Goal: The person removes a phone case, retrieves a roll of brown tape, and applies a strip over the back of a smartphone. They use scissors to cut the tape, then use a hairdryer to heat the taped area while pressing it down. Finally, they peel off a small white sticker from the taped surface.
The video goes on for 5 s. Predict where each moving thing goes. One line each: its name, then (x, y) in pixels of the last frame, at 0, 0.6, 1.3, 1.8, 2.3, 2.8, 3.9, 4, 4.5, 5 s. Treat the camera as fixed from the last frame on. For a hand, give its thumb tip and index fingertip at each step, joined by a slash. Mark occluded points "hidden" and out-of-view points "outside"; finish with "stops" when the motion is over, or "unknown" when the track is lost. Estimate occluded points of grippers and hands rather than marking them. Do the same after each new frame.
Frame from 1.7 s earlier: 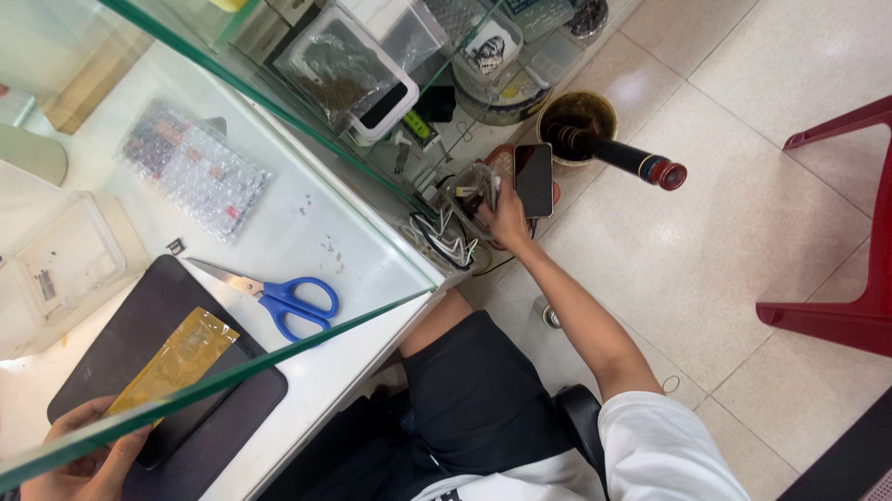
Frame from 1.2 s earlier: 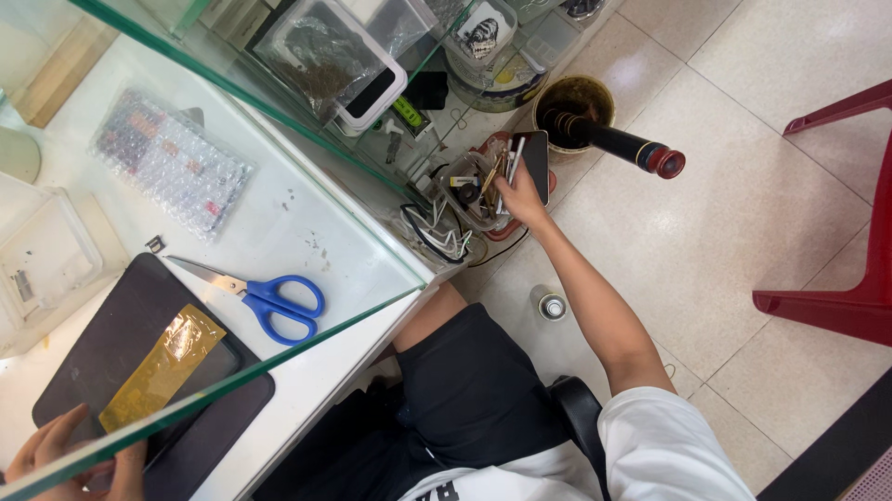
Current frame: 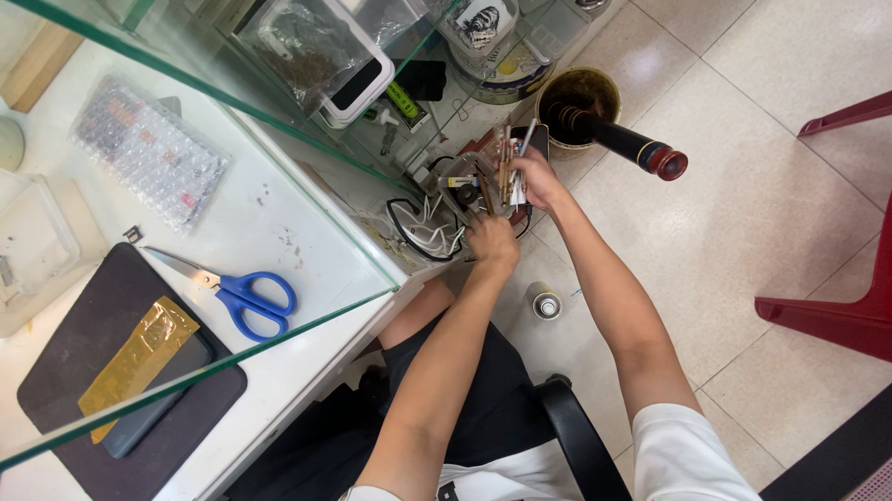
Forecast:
black smartphone with brown tape strip: (146, 376) (146, 376) (146, 376) (146, 376) (146, 376) (146, 376) (146, 376) (146, 376) (155, 340) (149, 357)
bunch of thin repair tools: (510, 164) (489, 168) (479, 179) (479, 179) (475, 181) (461, 182) hidden hidden hidden hidden
thin metal pry card: (170, 107) (170, 107) (170, 107) (170, 107) (170, 107) (170, 107) (170, 107) (170, 107) (170, 107) (182, 93)
bubble-wrapped packet: (151, 153) (151, 153) (151, 153) (151, 153) (151, 153) (151, 153) (151, 153) (151, 153) (151, 153) (150, 131)
left hand: (502, 229)/(490, 218) (469, 183)/(469, 170) (472, 185)/(462, 181) (467, 189)/(455, 190) (476, 185)/(469, 183) (442, 175)/(439, 178) (465, 324)/(465, 295) (403, 444)/(423, 426) (194, 390)/(102, 313) (174, 405)/(120, 331)
right hand: (506, 166)/(498, 147) (492, 171)/(477, 152) (477, 176)/(466, 169) (473, 174)/(467, 162) (470, 171)/(465, 164) (471, 169)/(467, 166) (446, 119)/(451, 109) (436, 103)/(445, 92) (296, 276)/(286, 261) (184, 126)/(157, 40)

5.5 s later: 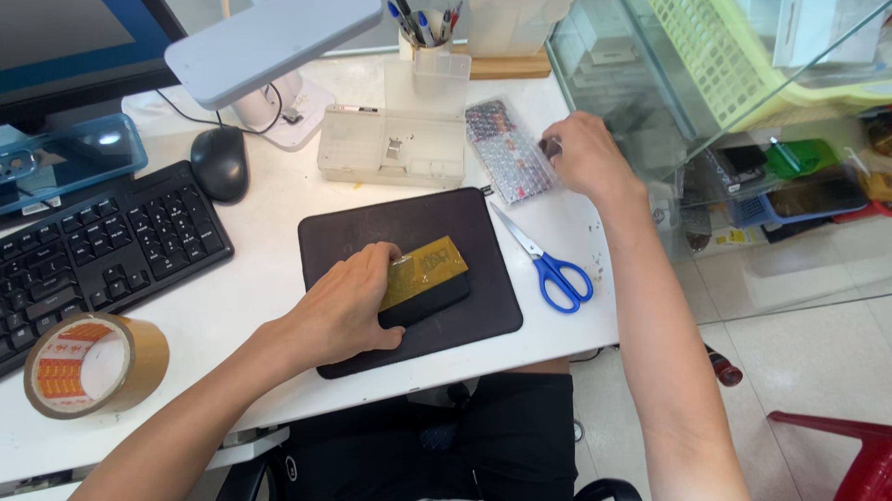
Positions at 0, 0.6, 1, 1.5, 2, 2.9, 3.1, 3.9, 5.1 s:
black smartphone with brown tape strip: (408, 284) (410, 269) (406, 275) (431, 284) (410, 286) (402, 275) (403, 277) stops
thin metal pry card: (551, 146) (611, 293) (623, 326) (509, 275) (458, 297) (385, 311) stops
left hand: (399, 338)/(392, 259) (409, 264)/(401, 268) (396, 275)/(397, 258) (423, 304)/(432, 264) (376, 308)/(367, 284) (371, 310)/(373, 285) stops
right hand: (562, 158)/(551, 140) (623, 354)/(615, 284) (656, 357)/(634, 321) (512, 290)/(505, 277) (460, 303)/(454, 289) (386, 311)/(376, 300) stops

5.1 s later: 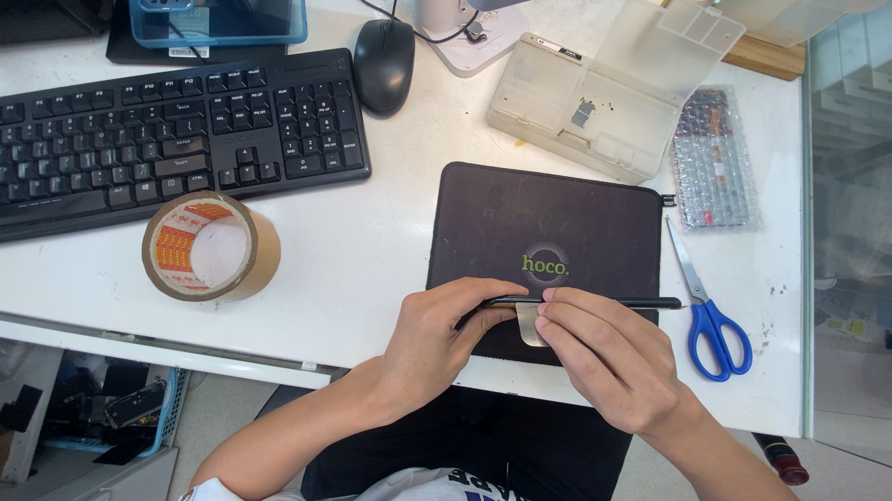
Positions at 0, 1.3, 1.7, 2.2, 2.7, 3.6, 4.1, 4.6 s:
black smartphone with brown tape strip: (576, 302) (560, 299) (542, 306) (525, 296) (520, 301) (424, 468) outside outside
thin metal pry card: (532, 324) (529, 287) (546, 239) (558, 223) (557, 225) (457, 387) (428, 432) (453, 430)
left hand: (507, 315)/(520, 289) (508, 315)/(509, 276) (496, 284)/(502, 258) (526, 249)/(519, 221) (531, 253)/(511, 214) (402, 418)/(405, 395) (387, 460)/(387, 453) (397, 444)/(403, 443)
right hand: (538, 325)/(543, 315) (524, 304)/(521, 285) (536, 266)/(521, 252) (555, 231)/(544, 218) (557, 237)/(541, 224) (491, 409)/(456, 383) (500, 266)/(511, 260) (494, 276)/(506, 268)

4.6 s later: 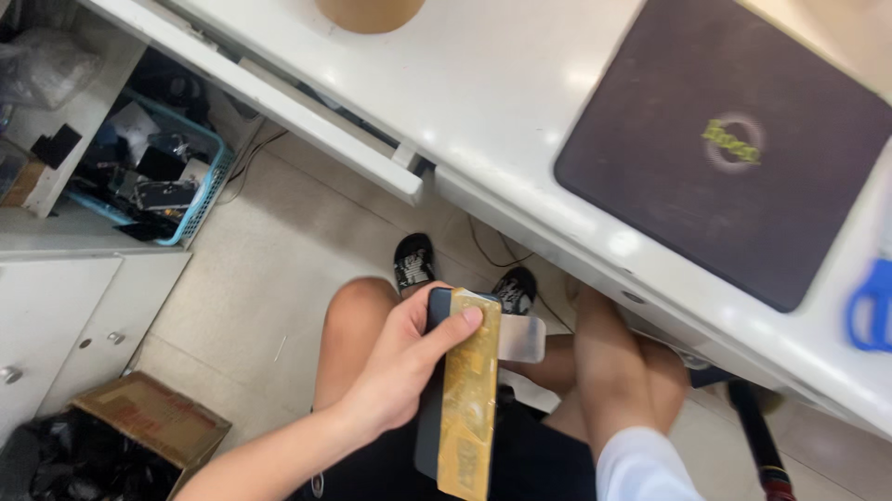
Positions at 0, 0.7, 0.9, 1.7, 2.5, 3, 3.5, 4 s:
black smartphone with brown tape strip: (460, 390) (497, 445) (547, 401) (683, 193) (695, 158) (695, 158) (695, 158) (712, 192)
thin metal pry card: (521, 338) (598, 382) (662, 369) (713, 264) (730, 262) stops
white and pink hair dryer: hidden (827, 496) outside outside outside outside outside outside
roll of brown tape: (369, 8) (369, 8) (369, 8) (369, 8) outside (157, 176) (141, 174) hidden
left hand: (470, 319)/(471, 324) (569, 370)/(564, 333) (654, 334)/(636, 291) (795, 238)/(849, 174) (417, 35)/outside (186, 202)/(164, 188) (239, 168)/(227, 175) (751, 265)/(817, 208)
right hand: (566, 239)/(580, 237) outside outside outside outside unknown

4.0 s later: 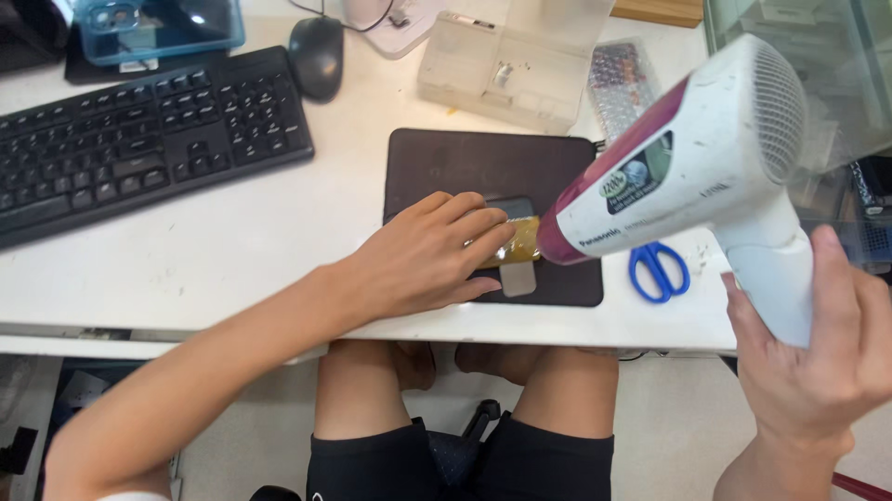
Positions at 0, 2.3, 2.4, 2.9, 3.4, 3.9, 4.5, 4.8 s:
black smartphone with brown tape strip: (467, 237) (464, 234) (464, 234) (475, 231) (471, 232) (468, 236) (434, 225) (456, 242)
white and pink hair dryer: (676, 160) hidden hidden (684, 170) (653, 167) (635, 169) (679, 153) (652, 145)
white desk drawer: (125, 348) (78, 421) (84, 402) hidden hidden hidden hidden hidden
left hand: (494, 285)/(503, 232) (201, 379)/(194, 373) (206, 363)/(202, 358) (498, 276)/(507, 210) (489, 272)/(500, 214) (502, 254)/(501, 197) (453, 237)/(474, 206) (486, 257)/(506, 225)

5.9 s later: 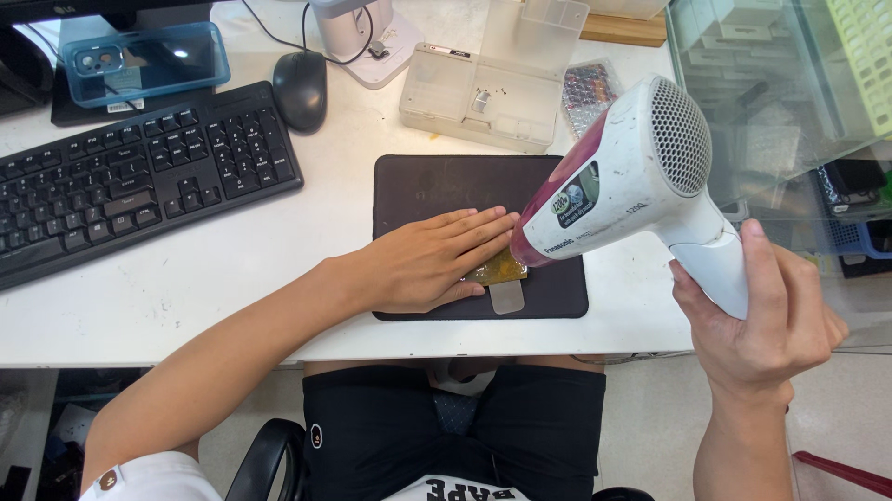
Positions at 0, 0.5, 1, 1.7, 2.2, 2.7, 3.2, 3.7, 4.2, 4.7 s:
white and pink hair dryer: (620, 177) (612, 174) (590, 174) (603, 186) (631, 176) (625, 178) (621, 185) stops
left hand: (488, 293)/(514, 229) (469, 279)/(493, 228) (457, 276)/(476, 215) (467, 320)/(500, 259) (474, 314)/(502, 256) (466, 304)/(482, 234) (475, 299)/(486, 240) (484, 289)/(493, 246) (482, 285)/(495, 236) (474, 284)/(482, 223)
right hand: (674, 260)/(746, 227) (669, 260)/(739, 224) (653, 259)/(716, 226) (663, 266)/(727, 232) (685, 258)/(757, 229) (680, 261)/(751, 227) (677, 267)/(745, 232) stops

